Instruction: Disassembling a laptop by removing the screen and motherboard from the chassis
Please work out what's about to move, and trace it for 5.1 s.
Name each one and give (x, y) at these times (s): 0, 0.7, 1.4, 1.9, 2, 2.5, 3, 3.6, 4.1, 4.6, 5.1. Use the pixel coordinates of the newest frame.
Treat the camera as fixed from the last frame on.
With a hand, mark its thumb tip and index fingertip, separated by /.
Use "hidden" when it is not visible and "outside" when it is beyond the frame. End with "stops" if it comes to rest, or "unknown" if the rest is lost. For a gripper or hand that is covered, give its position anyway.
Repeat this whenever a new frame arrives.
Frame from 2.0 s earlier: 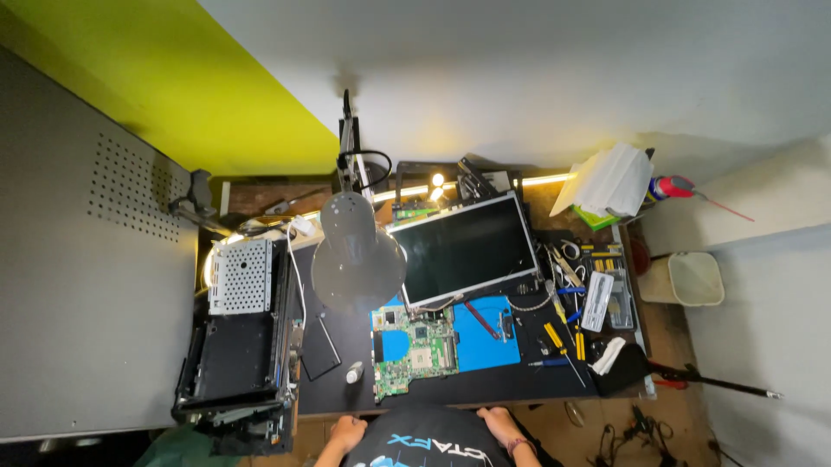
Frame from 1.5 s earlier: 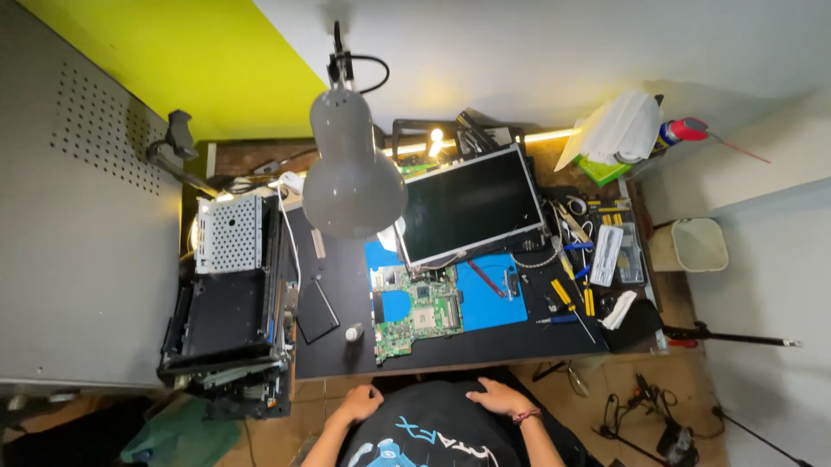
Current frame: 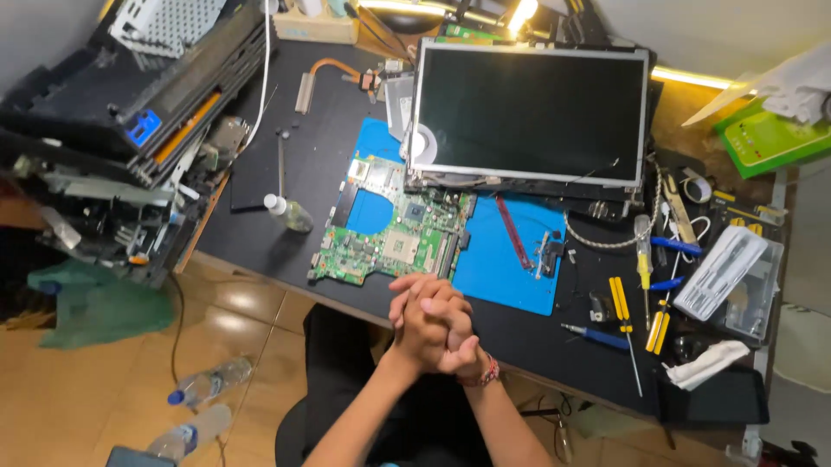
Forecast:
left hand: (483, 336)/(463, 315) (487, 305)/(468, 297) (401, 278)/(396, 249) (390, 235)/(383, 207) (395, 223)/(390, 195) (395, 198)/(403, 167) (399, 195)/(400, 184) (408, 192)/(402, 190) (427, 189)/(421, 191) (422, 198)/(416, 193) (382, 207)/(389, 183)
right hand: (479, 259)/(460, 260) (449, 217)/(424, 230) (420, 272)/(403, 258) (428, 232)/(419, 232) (432, 226)/(422, 224) (439, 218)/(431, 216) (436, 223)/(426, 218) (433, 223)/(423, 218) (446, 217)/(436, 214) (447, 218)/(437, 215) (453, 216)/(444, 212)

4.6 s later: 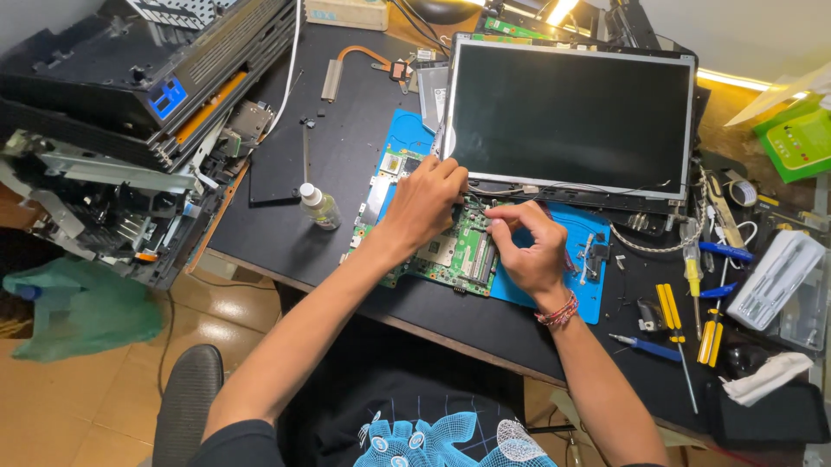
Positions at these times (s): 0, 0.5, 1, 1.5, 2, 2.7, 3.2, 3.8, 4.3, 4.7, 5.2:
laptop LCD screen assembly: (570, 115) (570, 115) (570, 115) (570, 115) (570, 115) (570, 115) (570, 115) (570, 115) (566, 126) (574, 139) (591, 153)
left hand: (461, 196)/(457, 190) (423, 203)/(434, 176) (466, 175)/(442, 135) (436, 187)/(421, 142) (407, 203)/(405, 168) (437, 188)/(446, 156) (416, 188)/(426, 160) (451, 173)/(438, 143) (477, 186)/(464, 167) (527, 225)/(502, 199) (574, 266)/(540, 227)
right hand: (497, 218)/(487, 214) (504, 215)/(496, 210) (521, 212)/(513, 201) (513, 219)/(508, 213) (490, 235)/(491, 231) (490, 232)/(491, 231) (491, 233)/(491, 234) (511, 220)/(508, 219) (533, 224)/(522, 225) (585, 241)/(586, 223) (619, 242)/(629, 227)

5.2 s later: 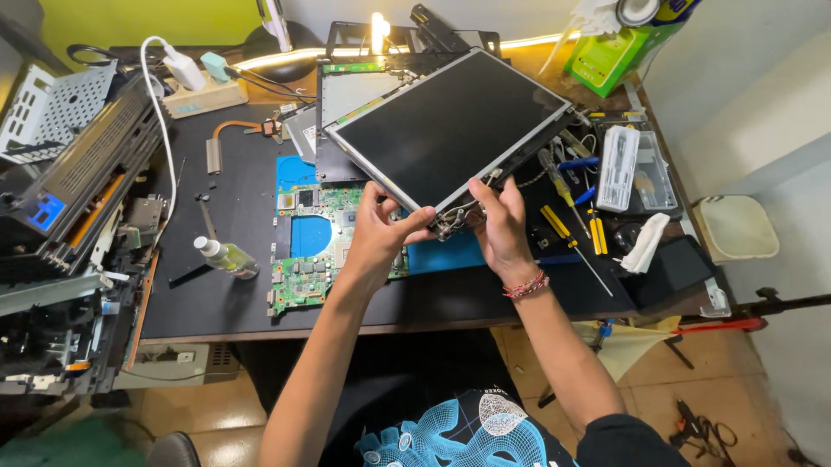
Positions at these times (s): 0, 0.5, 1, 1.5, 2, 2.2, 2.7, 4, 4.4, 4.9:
laptop LCD screen assembly: (451, 132) (460, 142) (512, 148) (492, 162) (403, 147) (384, 140) (259, 152) (41, 174) (35, 159) (27, 134)
left hand: (431, 209)/(402, 194) (388, 169)/(384, 167) (406, 174)/(416, 182) (394, 176)/(405, 198) (306, 185)/(324, 199) (272, 196)/(294, 206) (63, 227)/(89, 211) outside outside (24, 254)/(12, 272)
right hand: (473, 182)/(479, 169) (496, 192)/(506, 171) (565, 209)/(571, 184) (549, 216)/(548, 186) (534, 188)/(523, 174) (476, 189)/(454, 179) (330, 182)/(333, 188) outside/(24, 201) outside/(37, 192) (75, 172)/(94, 161)

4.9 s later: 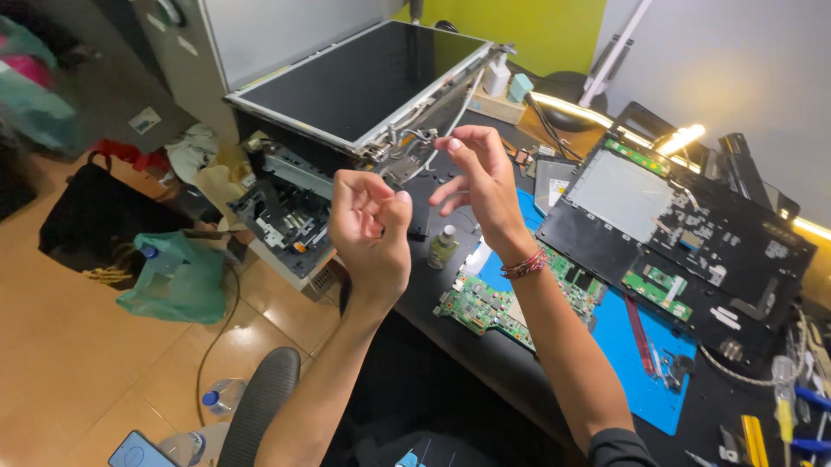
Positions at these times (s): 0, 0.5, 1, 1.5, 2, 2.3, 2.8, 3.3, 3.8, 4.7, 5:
small clear spray bottle: (443, 246) (443, 246) (443, 246) (443, 246) (443, 246) (443, 246) (443, 246) (443, 246) (456, 224) (459, 217) (459, 217)
left hand: (402, 190)/(385, 197) (576, 219)/(572, 208) (611, 244)/(603, 224) (621, 284)/(619, 266) (605, 297)/(610, 280) (599, 301)/(605, 285) (580, 302)/(590, 294) (476, 285)/(485, 287) (457, 286)/(465, 287) (512, 346)/(520, 343) (581, 420)/(587, 425)
right hand: (451, 142)/(454, 135) (565, 200)/(569, 183) (619, 241)/(623, 220) (664, 283)/(664, 275) (649, 287)/(649, 280) (639, 286)/(637, 281) (623, 286)/(622, 281) (584, 282)/(576, 278) (481, 279)/(479, 268) (532, 283)/(531, 269) (621, 294)/(629, 270)

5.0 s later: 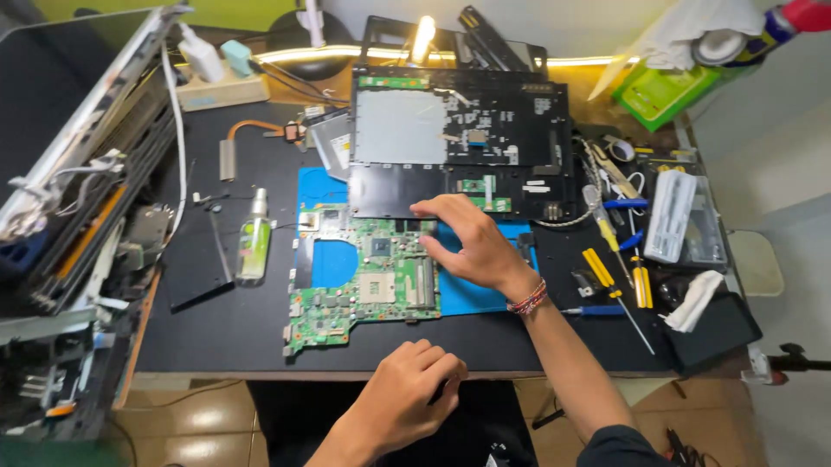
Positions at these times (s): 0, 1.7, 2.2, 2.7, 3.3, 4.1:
black laptop palmrest case: (462, 145) (462, 145) (462, 145) (458, 146) (455, 149) (400, 164)
right hand: (423, 239)/(415, 214) (486, 233)/(487, 211) (494, 225)/(494, 207) (552, 206)/(579, 177) (574, 197)/(589, 166) (530, 223)/(525, 177)

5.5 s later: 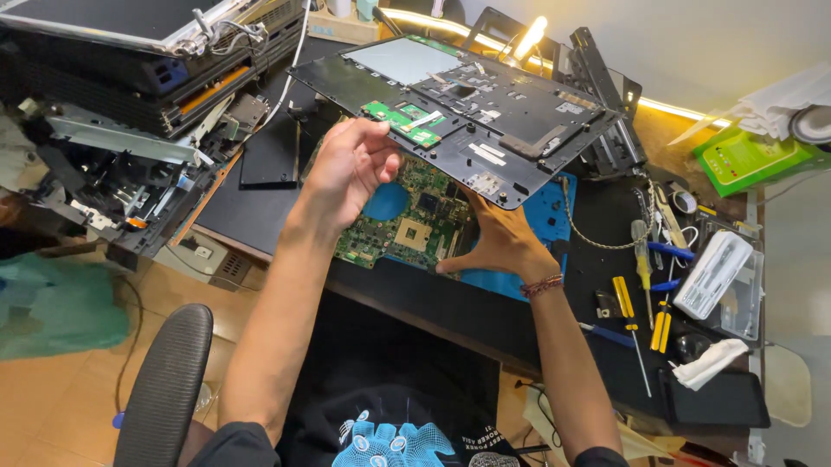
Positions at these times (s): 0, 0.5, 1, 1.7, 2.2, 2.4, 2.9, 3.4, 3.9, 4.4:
green laptop motherboard: (408, 218) (404, 223) (391, 228) (403, 234) (467, 242) (528, 229) (597, 136) (590, 131) stops
black laptop palmrest case: (454, 114) (444, 127) (435, 141) (438, 128) (433, 136) (436, 134) (410, 193) (380, 230) (384, 216) (401, 212)
left hand: (385, 126)/(381, 132) (386, 142)/(384, 144) (378, 152)/(380, 150) (361, 139)/(353, 143) (348, 141)/(342, 145) (347, 146)/(344, 147) (334, 211)/(338, 206) (324, 255)/(328, 248) (348, 249)/(348, 243) (386, 255)/(386, 253)
right hand: (433, 271)/(459, 178) (433, 267)/(465, 187) (447, 262)/(460, 193) (479, 202)/(491, 181) (544, 183)/(554, 166) (588, 184)/(608, 157) (659, 196)/(689, 190) (656, 192)/(683, 187) (655, 189)/(680, 184) (648, 193)/(684, 177)

